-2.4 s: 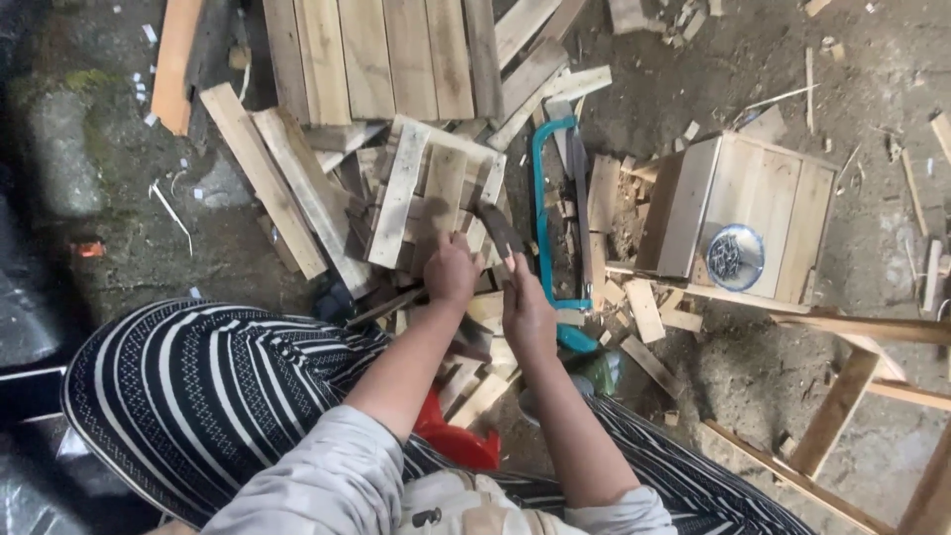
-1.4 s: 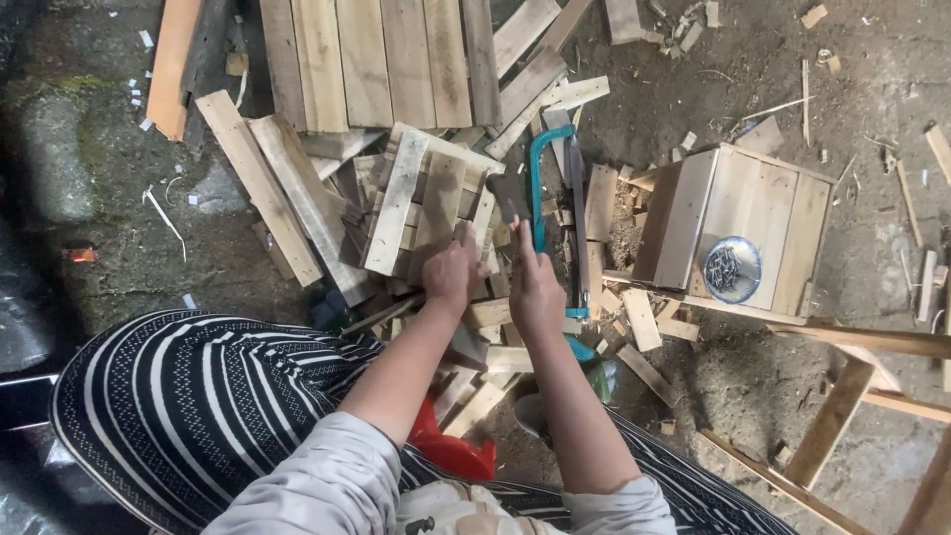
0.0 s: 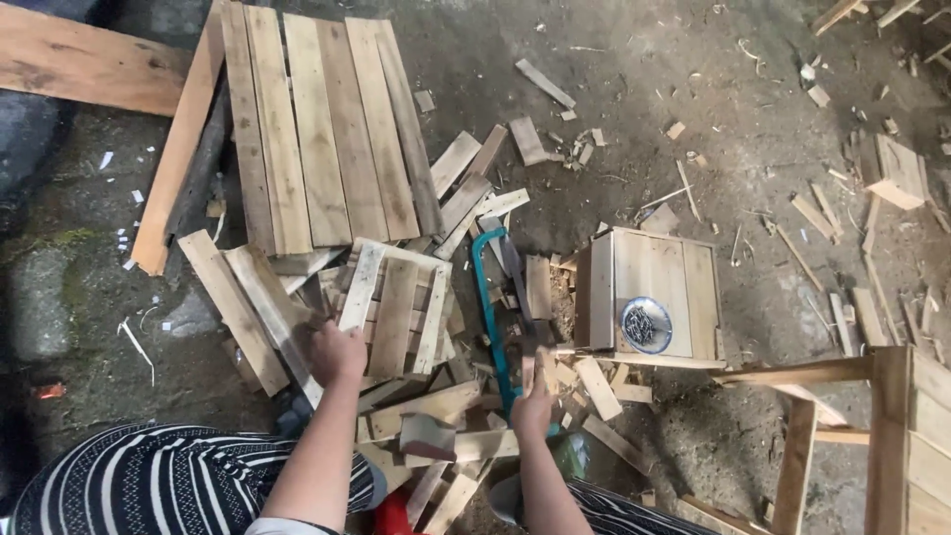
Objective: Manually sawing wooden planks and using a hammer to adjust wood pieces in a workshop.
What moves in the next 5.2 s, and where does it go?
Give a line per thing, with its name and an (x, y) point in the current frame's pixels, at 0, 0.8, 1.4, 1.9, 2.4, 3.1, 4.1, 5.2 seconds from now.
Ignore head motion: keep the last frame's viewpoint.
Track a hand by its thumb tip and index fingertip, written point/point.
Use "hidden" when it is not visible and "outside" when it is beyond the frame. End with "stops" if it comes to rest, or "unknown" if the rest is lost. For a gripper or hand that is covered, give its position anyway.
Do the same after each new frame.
claw hammer with black grip: (541, 364) (498, 378) (521, 303) (539, 290) (546, 311) stops
teal hacksaw: (493, 322) (493, 322) (493, 322) (493, 322) (493, 322) (493, 316) (491, 318) (507, 277)
left hand: (355, 331)/(336, 331) (402, 324)/(344, 311) (415, 330)/(346, 314) stops
right hand: (528, 400)/(545, 362) (495, 394)/(528, 380) (521, 332)/(524, 329) (547, 359)/(546, 339) (511, 419)/(526, 399) (511, 416)/(526, 402) (505, 421)/(518, 398) (506, 347)/(518, 313)

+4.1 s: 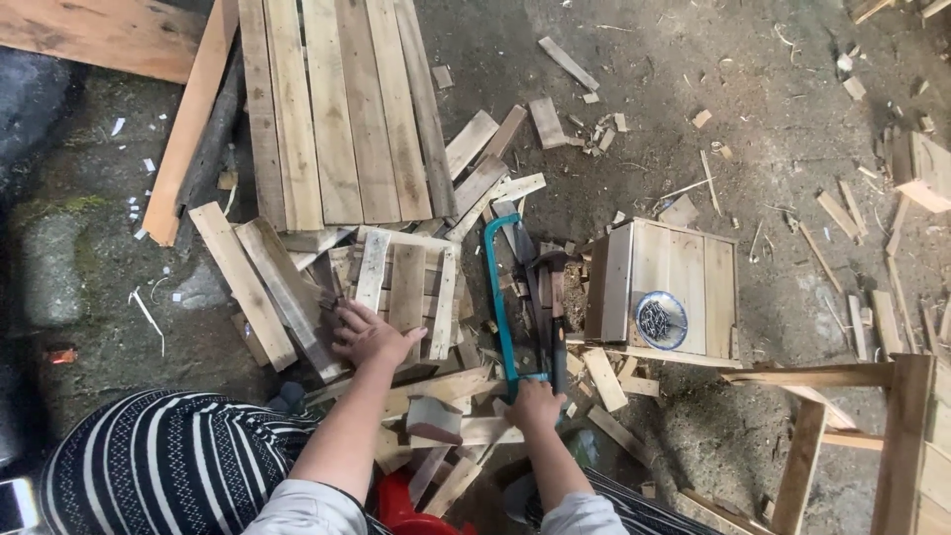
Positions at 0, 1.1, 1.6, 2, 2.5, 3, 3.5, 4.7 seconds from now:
teal hacksaw: (502, 311) (526, 271) (539, 263) (524, 279) (498, 311) (489, 311) (485, 298) (475, 313)
left hand: (420, 325)/(351, 300) (423, 324)/(354, 298) (422, 319)/(356, 300) (423, 321)/(369, 290) (426, 364)/(421, 283) (412, 332)/(426, 289) (414, 347)/(424, 289) (433, 367)/(427, 286)
right hand: (509, 412)/(522, 390) (514, 340)/(528, 306) (542, 331)/(555, 316) (534, 359)/(546, 339) (506, 407)/(518, 373) (486, 402)/(502, 364) (485, 383)/(494, 351) (465, 409)/(480, 370)

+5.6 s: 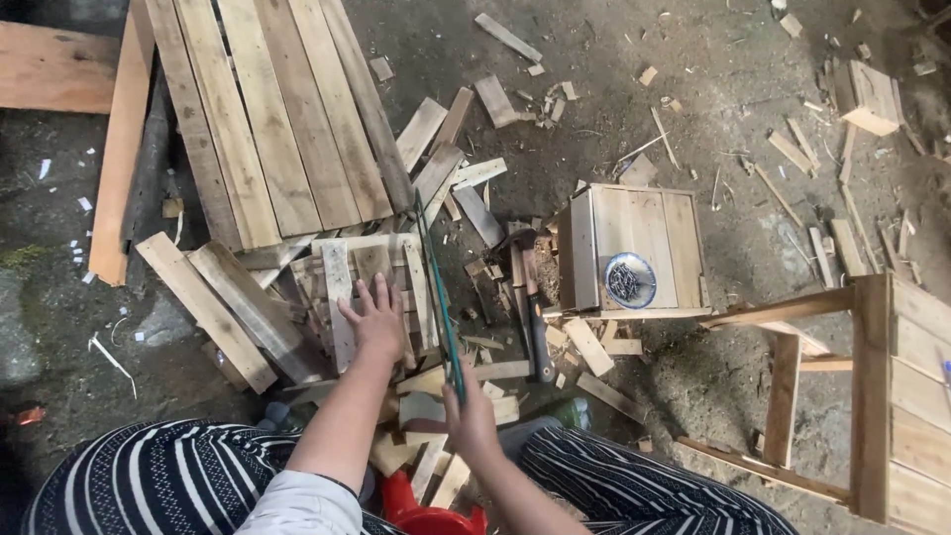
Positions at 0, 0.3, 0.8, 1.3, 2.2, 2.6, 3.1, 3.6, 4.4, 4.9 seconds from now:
teal hacksaw: (441, 296) (441, 277) (445, 291) (440, 309) (440, 278) (440, 275) (434, 293) (446, 257) (446, 319) (438, 253)
small slatted wooden frame: (376, 296) (378, 296) (378, 296) (376, 298) (371, 295) (376, 295) (365, 278) (367, 283) (376, 299) (372, 298)
left hand: (408, 359)/(393, 285) (409, 366)/(394, 288) (408, 360)/(395, 287) (410, 362)/(393, 284) (389, 358)/(389, 291) (391, 356)/(390, 289) (402, 348)/(388, 276) (408, 350)/(387, 281) (397, 357)/(390, 291) (393, 362)/(389, 294)
right hand: (447, 391)/(456, 353) (447, 369)/(456, 335) (447, 379)/(455, 343) (444, 403)/(454, 359) (446, 359)/(456, 330) (438, 365)/(451, 332) (437, 394)/(450, 354) (450, 348)/(460, 318) (455, 415)/(463, 373) (455, 333)/(463, 308)

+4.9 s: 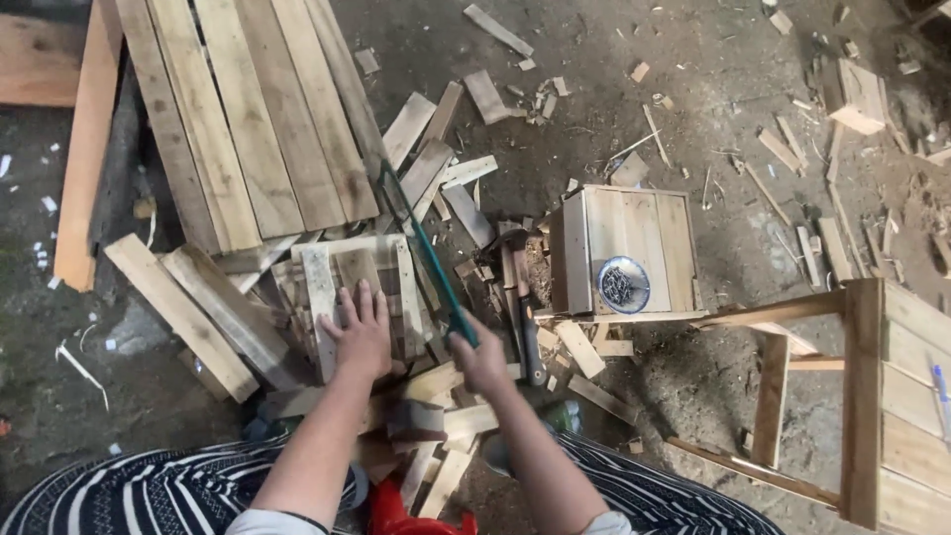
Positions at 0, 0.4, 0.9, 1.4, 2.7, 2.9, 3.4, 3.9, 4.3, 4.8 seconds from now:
teal hacksaw: (429, 254) (429, 260) (457, 335) (456, 344) (438, 289) (446, 317) (445, 306) (440, 281) (443, 297) (456, 336)
left hand: (385, 366)/(379, 296) (397, 371)/(387, 302) (417, 368)/(385, 299) (416, 366)/(384, 296) (421, 370)/(385, 304) stops
right hand: (448, 337)/(456, 310) (447, 340)/(456, 312) (480, 450)/(486, 409) (477, 460)/(485, 415) (456, 386)/(463, 357) (462, 418)/(472, 376) (467, 409)/(469, 377) (456, 378)/(460, 346) (465, 392)/(469, 356) (477, 434)/(481, 396)

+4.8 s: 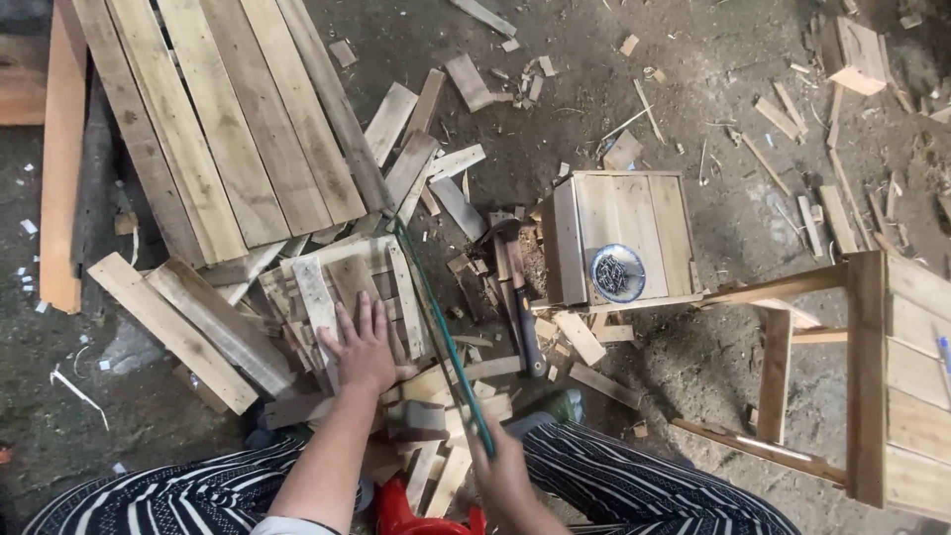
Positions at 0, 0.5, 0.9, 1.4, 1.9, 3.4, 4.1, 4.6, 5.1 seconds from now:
teal hacksaw: (446, 336) (447, 343) (429, 292) (413, 273) (428, 286) (428, 283) (431, 297) (424, 285) (453, 344)
left hand: (416, 367)/(375, 300) (411, 368)/(377, 303) (397, 361)/(375, 303) (406, 366)/(377, 304) (414, 367)/(374, 303) (415, 367)/(378, 301) (408, 366)/(378, 301) (415, 365)/(378, 299) (420, 363)/(380, 297)
right hand: (470, 434)/(473, 396) (466, 447)/(474, 410) (448, 389)/(457, 361) (436, 368)/(442, 334) (451, 385)/(457, 348) (448, 375)/(454, 338) (452, 390)/(452, 359) (447, 375)/(452, 337) (479, 447)/(481, 403)

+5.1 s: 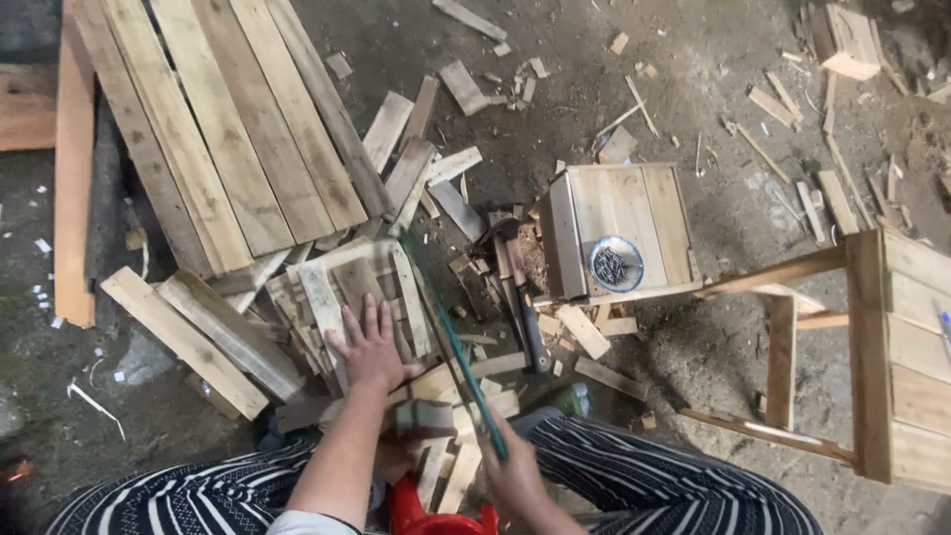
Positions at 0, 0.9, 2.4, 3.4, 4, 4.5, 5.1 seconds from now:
teal hacksaw: (453, 343) (421, 277) (446, 330) (464, 322) (451, 330) stops
left hand: (422, 364)/(381, 299) (419, 367)/(380, 301) (421, 366)/(382, 304) (429, 364)/(402, 301) (431, 354)/(412, 316) (422, 350)/(404, 306) (425, 357)/(411, 313)
right hand: (482, 444)/(483, 400) (444, 367)/(449, 332) (466, 436)/(471, 401) (487, 420)/(495, 395) (478, 424)/(485, 390) stops

